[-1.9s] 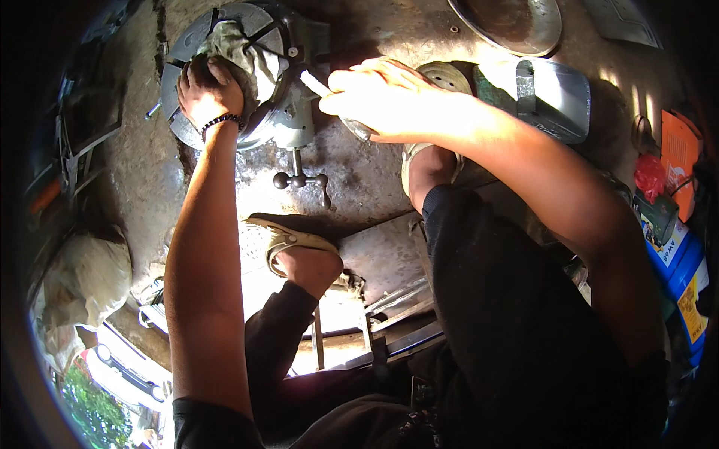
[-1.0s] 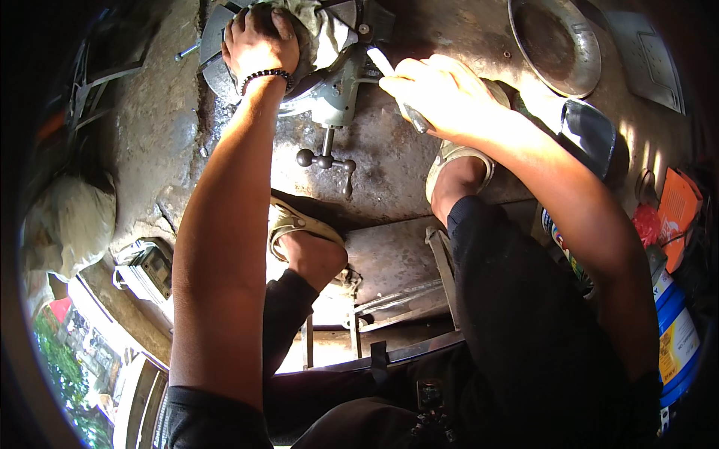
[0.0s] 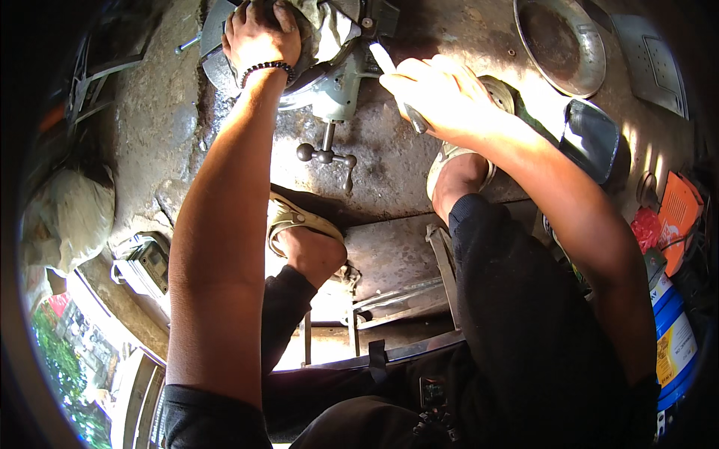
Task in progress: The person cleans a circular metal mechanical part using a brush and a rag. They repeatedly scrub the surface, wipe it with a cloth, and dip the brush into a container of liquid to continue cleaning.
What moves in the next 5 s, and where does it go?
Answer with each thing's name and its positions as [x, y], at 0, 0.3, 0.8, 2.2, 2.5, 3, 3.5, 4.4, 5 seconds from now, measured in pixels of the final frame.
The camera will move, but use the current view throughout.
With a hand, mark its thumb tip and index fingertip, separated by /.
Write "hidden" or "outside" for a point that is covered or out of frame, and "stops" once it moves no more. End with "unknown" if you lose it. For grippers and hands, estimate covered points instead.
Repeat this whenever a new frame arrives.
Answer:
paintbrush with black and yellow handle: [395, 85] [394, 84] [406, 95] [389, 86] [388, 85] [415, 103] [404, 74] [433, 61] [424, 95]
dirty pale rag: [321, 27] [322, 27] [323, 29] [321, 28] [320, 27] [321, 27] [314, 26] [308, 23] [303, 19]
left hand: [282, 9]/[273, 2] [282, 10]/[272, 0] [283, 8]/[271, 1] [279, 7]/[268, 3] [279, 7]/[266, 1] [279, 8]/[271, 3] [283, 6]/outside [278, 10]/[263, 2] [273, 10]/[259, 1]
right hand: [412, 105]/[392, 85] [410, 104]/[390, 84] [419, 116]/[401, 96] [399, 102]/[384, 85] [399, 102]/[390, 88] [426, 123]/[411, 103] [418, 105]/[396, 73] [431, 80]/[428, 53] [423, 105]/[424, 89]

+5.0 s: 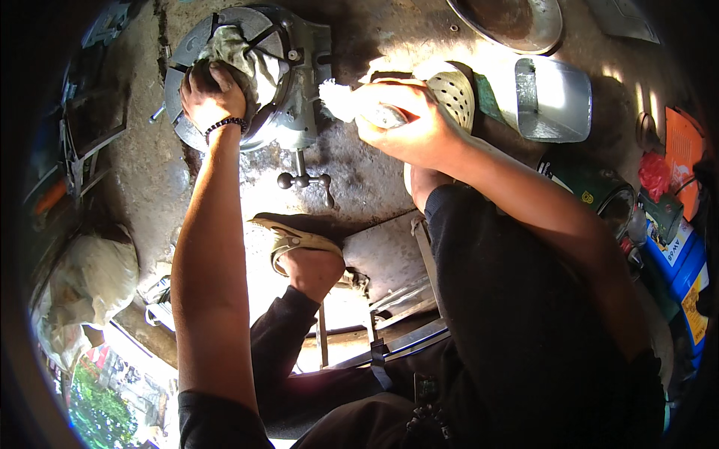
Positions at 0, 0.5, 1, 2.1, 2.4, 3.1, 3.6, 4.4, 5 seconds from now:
paintbrush with black and yellow handle: [362, 107] [385, 98] [622, 104] [568, 96] stops
dirty pale rag: [247, 63] [238, 65] [241, 67] [187, 91] [175, 135] [377, 169] [350, 167] [312, 152] [310, 155]
left hand: [217, 65]/[203, 59] [212, 64]/[195, 63] [240, 62]/[214, 54] [165, 89]/[162, 88] [142, 100]/[131, 98] [369, 141]/[362, 116] [337, 140]/[315, 114] [300, 124]/[302, 92] [296, 133]/[299, 92]
right hand: [362, 117]/[356, 102] [388, 111]/[383, 99] [652, 120]/[627, 88] [571, 101]/[582, 91] [593, 91]/[602, 83] [339, 110]/[345, 117] [313, 106]/[305, 104] [299, 114]/[295, 110] [305, 102]/[300, 88]

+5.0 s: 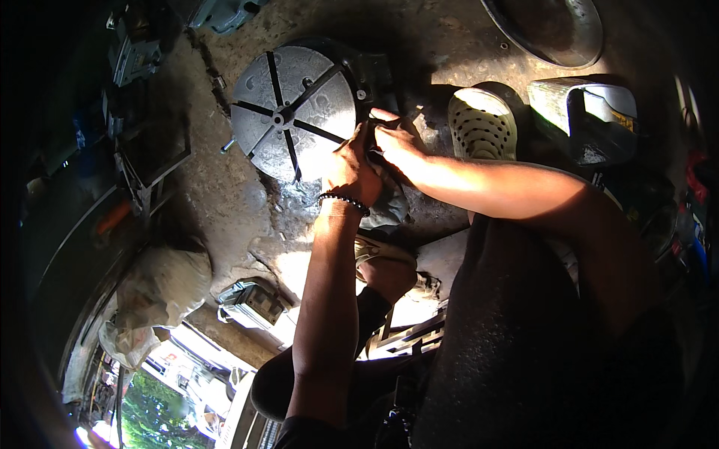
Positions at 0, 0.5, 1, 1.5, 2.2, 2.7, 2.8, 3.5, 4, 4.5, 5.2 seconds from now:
dirty pale rag: [385, 180] [385, 180] [386, 178] [385, 179] [385, 181] [383, 180] [383, 180] [389, 193] [348, 169] [285, 134] [290, 99]
left hand: [371, 161]/[367, 122] [373, 161]/[364, 123] [372, 152]/[367, 116] [369, 158]/[369, 119] [371, 158]/[374, 121] [372, 160]/[370, 123] [370, 159]/[369, 121] [379, 171]/[374, 130] [331, 150]/[309, 131] [262, 118]/[245, 127] [297, 97]/[282, 86]
right hand: [375, 131]/[367, 115] [371, 129]/[370, 111] [372, 124]/[375, 113] [369, 132]/[367, 115] [379, 137]/[367, 115] [372, 133]/[369, 114] [370, 130]/[369, 110] [379, 135]/[369, 119] [398, 117]/[393, 129] [404, 115]/[394, 126] [410, 123]/[400, 132]

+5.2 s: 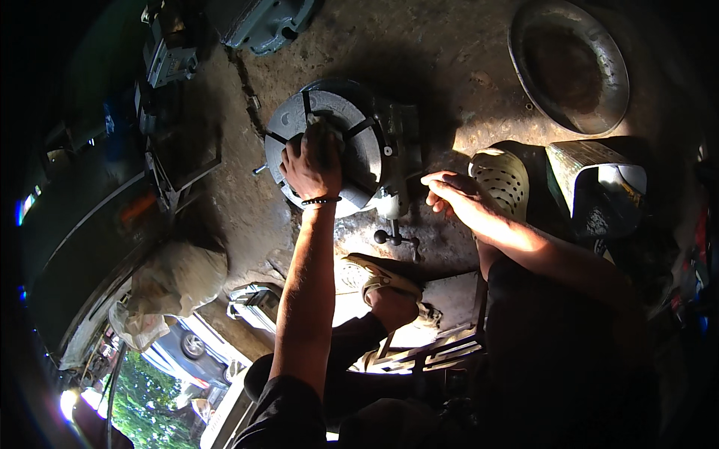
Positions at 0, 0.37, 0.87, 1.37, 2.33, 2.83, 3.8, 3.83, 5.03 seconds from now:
dirty pale rag: [322, 137] [330, 100] [362, 149] [350, 127] [298, 190] [448, 239] [447, 228] [447, 227] [299, 130]
left hand: [329, 136]/[315, 123] [329, 94]/[314, 86] [372, 158]/[366, 143] [361, 130]/[349, 118] [277, 176]/[273, 175] [367, 225]/[366, 212] [220, 257]/[221, 246] [191, 260]/[190, 250] [321, 130]/[311, 117]
right hand: [430, 180]/[421, 185] [435, 177]/[429, 182] [441, 174]/[434, 174] [441, 174]/[432, 171] [445, 171]/[436, 169] [433, 225]/[429, 225] [437, 213]/[431, 217] [437, 212]/[430, 215] [433, 194]/[415, 184]

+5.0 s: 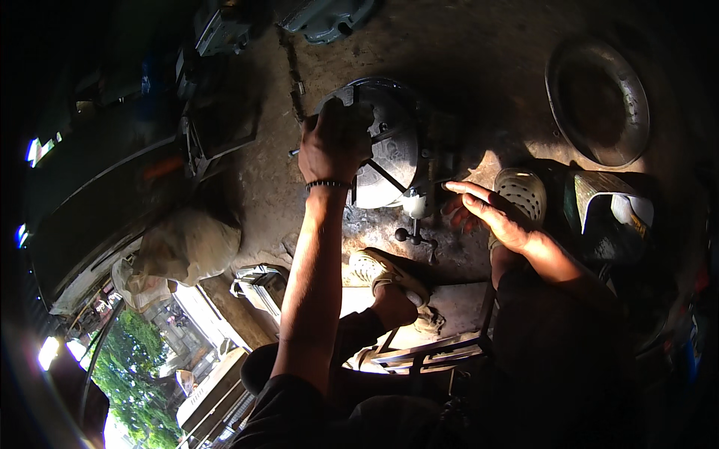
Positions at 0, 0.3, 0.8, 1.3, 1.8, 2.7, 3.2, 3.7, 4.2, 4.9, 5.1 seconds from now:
paintbrush with black and yellow handle: [636, 221] [636, 221] [636, 221] [636, 221] [636, 221] [636, 221] [633, 221] [630, 220] [632, 226] [656, 268] [654, 276]
dirty pale rag: [346, 119] [366, 109] [386, 160] [380, 157] [379, 154] [380, 153] [376, 152] [377, 155] [384, 166] stops
left hand: [367, 123]/[360, 110] [383, 130]/[384, 113] [395, 177]/[392, 160] [391, 164]/[384, 155] [390, 163]/[385, 154] [391, 163]/[387, 153] [385, 159]/[380, 150] [385, 155]/[377, 143] [430, 184]/[388, 143] [580, 247]/[614, 185] [579, 246]/[617, 183]
right hand: [461, 198]/[445, 188] [458, 191]/[441, 184] [447, 195]/[433, 189] [449, 193]/[442, 186] [439, 137]/[415, 114] [457, 164]/[452, 143] [581, 222]/[594, 201] [629, 228]/[641, 229] [626, 228]/[632, 222] [654, 280]/[661, 272] [653, 288]/[659, 281]

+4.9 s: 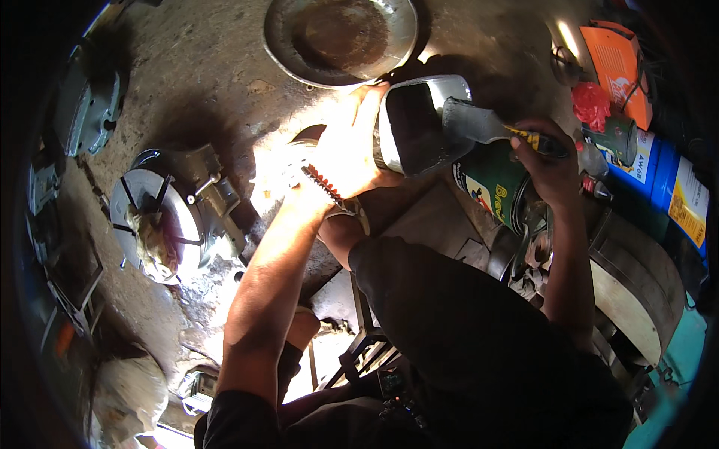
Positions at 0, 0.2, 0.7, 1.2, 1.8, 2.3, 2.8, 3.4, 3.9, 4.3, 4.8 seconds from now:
paintbrush with black and yellow handle: [502, 129] [507, 138] [522, 146] [486, 160] [504, 179] [514, 119] [534, 108] [502, 178] [533, 139] [503, 147] [505, 174]
left hand: [396, 173]/[387, 87] [395, 173]/[389, 82] [394, 174]/[384, 85] [396, 171]/[385, 87] [395, 179]/[384, 90] [394, 177]/[381, 94] [393, 178]/[379, 97] [397, 178]/[378, 98] [406, 183]/[385, 106] [405, 199]/[395, 121] [403, 203]/[393, 128]
right hand: [512, 142]/[516, 129] [518, 151]/[521, 139] [538, 160]/[540, 150] [507, 187]/[492, 162] [529, 207]/[519, 180] [531, 98]/[530, 107] [545, 101]/[543, 98] [533, 213]/[510, 185] [551, 160]/[548, 135] [527, 146]/[527, 144] [526, 164]/[531, 177]

